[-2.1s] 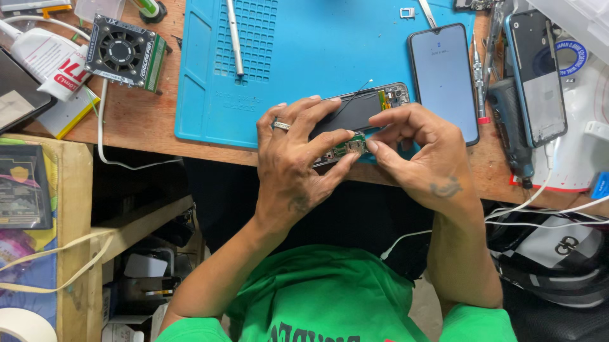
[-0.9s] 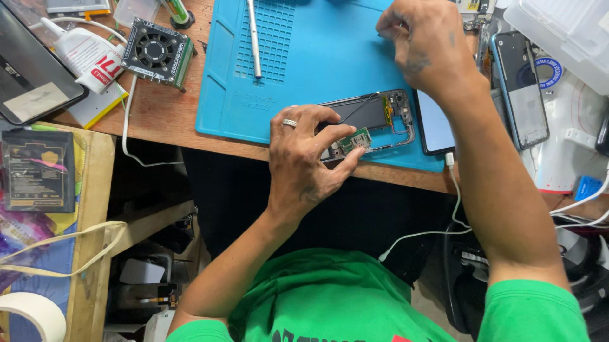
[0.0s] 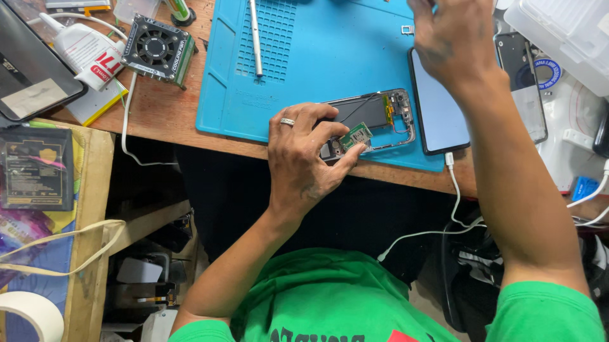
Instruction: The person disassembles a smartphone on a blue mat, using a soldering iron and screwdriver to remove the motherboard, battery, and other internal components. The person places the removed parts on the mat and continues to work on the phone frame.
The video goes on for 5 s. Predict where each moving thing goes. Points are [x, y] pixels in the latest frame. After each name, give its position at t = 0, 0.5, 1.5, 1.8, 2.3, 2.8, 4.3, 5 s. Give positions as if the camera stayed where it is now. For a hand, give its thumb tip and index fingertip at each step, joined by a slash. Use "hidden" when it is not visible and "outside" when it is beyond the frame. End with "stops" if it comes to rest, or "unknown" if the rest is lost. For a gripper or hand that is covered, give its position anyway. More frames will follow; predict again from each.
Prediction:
opened smartphone frame with battery: [354, 126] [350, 125] [362, 125] [367, 126] [368, 124] [362, 121] [364, 121] [361, 107]
small green circuit board: [356, 137] [350, 142] [366, 142] [368, 145] [411, 83] stops
black smartphone with lit screen: [439, 106] [439, 106] [439, 106] [439, 106] [497, 94] [466, 90] [540, 93] [536, 93]
left hand: [362, 148]/[343, 135] [357, 153]/[349, 130] [355, 163]/[348, 124] [360, 162]/[356, 103] [366, 162]/[349, 108] [363, 159]/[339, 109] [364, 158]/[337, 110] [366, 145]/[331, 104]

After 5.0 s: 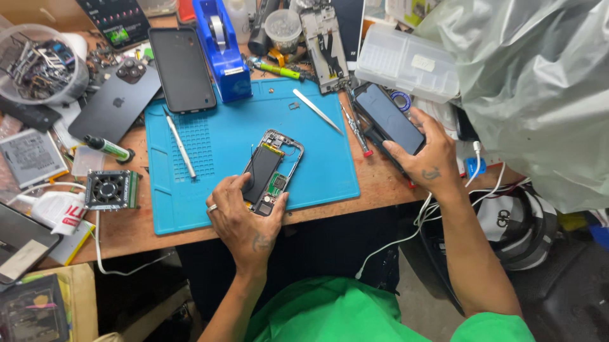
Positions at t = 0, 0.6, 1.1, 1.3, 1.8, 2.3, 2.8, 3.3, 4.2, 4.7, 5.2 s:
opened smartphone frame with battery: [271, 172] [279, 173] [269, 162] [266, 153] [262, 152] [257, 155] [274, 146] [295, 142] [283, 143] stops
small green circuit board: [278, 183] [278, 183] [278, 183] [278, 183] [278, 183] [278, 183] [278, 183] [278, 183] [292, 128] [302, 123] [308, 130]
left hand: [287, 197]/[248, 178] [284, 221]/[257, 171] [294, 203]/[253, 165] [288, 185]/[244, 154] [257, 170]/[233, 163] [254, 172]/[232, 168] [265, 172]/[251, 156] [279, 173]/[274, 155] [299, 143]/[295, 137] [297, 145]/[292, 132] [297, 147]/[295, 139]
right hand: [388, 145]/[414, 107] [379, 147]/[409, 114] [485, 187]/[531, 155] [534, 176]/[579, 148] [569, 122]/[597, 96] [563, 114]/[587, 91] [493, 151]/[509, 129] [358, 157]/[360, 144] [305, 187]/[314, 153] [306, 184]/[314, 155] [307, 185]/[316, 158]

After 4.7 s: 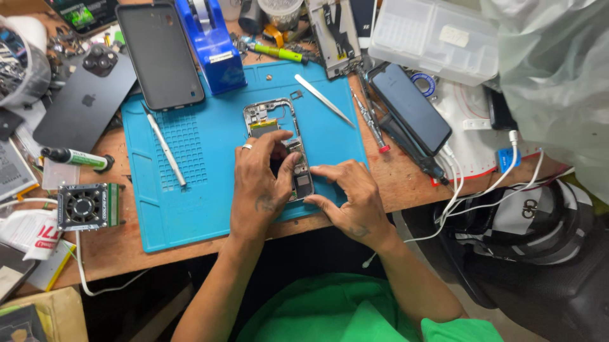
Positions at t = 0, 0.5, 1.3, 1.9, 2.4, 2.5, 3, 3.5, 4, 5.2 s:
small green circuit board: [296, 152] [299, 156] [301, 159] [301, 160] [301, 160] [300, 159] [300, 165] [299, 162] stops
left hand: [295, 156]/[289, 142] [295, 159]/[293, 149] [299, 160]/[297, 145] [293, 158]/[294, 146] [293, 157]/[295, 147] [293, 158]/[295, 147] [290, 167]/[290, 163] [262, 154]/[265, 142] [269, 153]/[268, 140] [288, 159]/[286, 157]
right hand: [307, 200]/[315, 168] [309, 201]/[317, 172] [207, 327]/[185, 307] [309, 194]/[307, 187] [320, 162]/[318, 135] [317, 167]/[313, 139] [310, 175]/[307, 161] [308, 172]/[309, 166] [311, 174]/[312, 161] [307, 176]/[308, 158]

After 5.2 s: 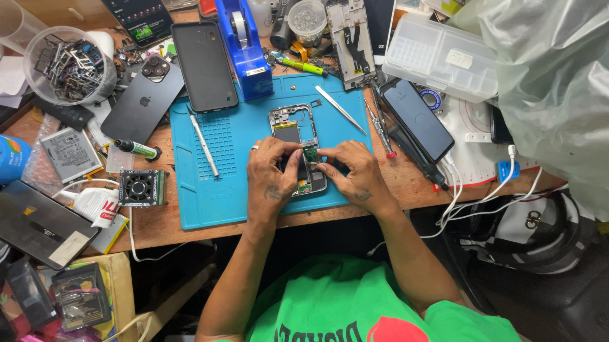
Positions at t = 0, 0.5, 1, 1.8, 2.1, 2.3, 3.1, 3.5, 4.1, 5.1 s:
right hand: [318, 168]/[320, 153] [319, 168]/[319, 154] [319, 167]/[319, 155] [318, 168]/[320, 159] [318, 166]/[317, 155] [317, 167]/[315, 142] [314, 170]/[312, 142] [314, 171]/[312, 143] [317, 167]/[317, 159] [316, 166]/[314, 153]

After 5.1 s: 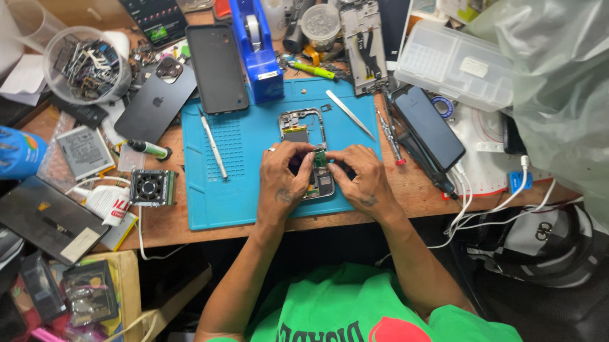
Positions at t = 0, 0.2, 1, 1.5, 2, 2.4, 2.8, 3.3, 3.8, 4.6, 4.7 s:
small green circuit board: [320, 157] [319, 158] [318, 156] [303, 156] [302, 147] [302, 144] [301, 133] [297, 135] [294, 148] [297, 153] [297, 158]
left hand: [314, 156]/[312, 151] [313, 155]/[312, 150] [310, 153]/[309, 147] [295, 148]/[294, 143] [296, 141]/[295, 139] [300, 133]/[295, 132] [298, 123]/[292, 124] [294, 126]/[288, 127] [292, 138]/[285, 138] [292, 145]/[288, 145] [291, 150]/[287, 149]
right hand: [329, 168]/[327, 154] [328, 168]/[327, 156] [359, 190]/[362, 168] outside outside outside outside outside outside outside outside

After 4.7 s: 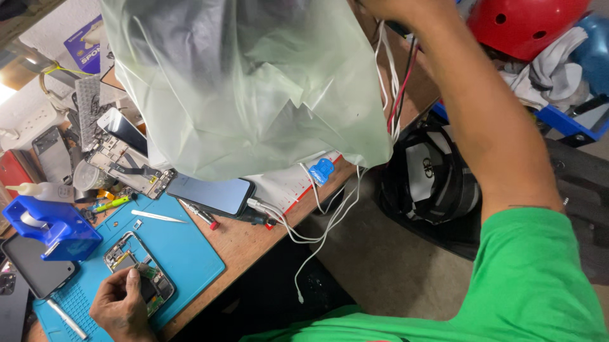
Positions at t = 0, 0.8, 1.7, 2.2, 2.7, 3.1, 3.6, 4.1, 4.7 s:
small green circuit board: [147, 271] [149, 275] [164, 264] [168, 258] [165, 258] stops
gray-handled soldering iron: hidden [466, 94] [227, 254] [206, 227] [204, 212] [202, 225] [205, 222] stops
left hand: [134, 271]/[132, 272] [137, 280]/[138, 278] [152, 268]/[150, 264] [161, 257]/[158, 255] [158, 255]/[154, 255] [161, 259]/[156, 259] [158, 257]/[153, 253] stops
right hand: [354, 23]/[345, 16] [468, 48]/[440, 33] [240, 256]/[241, 241] [204, 232]/[207, 220] [196, 208]/[206, 200] [193, 220]/[205, 213] [198, 216]/[206, 211] [200, 219]/[206, 211] [203, 221]/[208, 212]

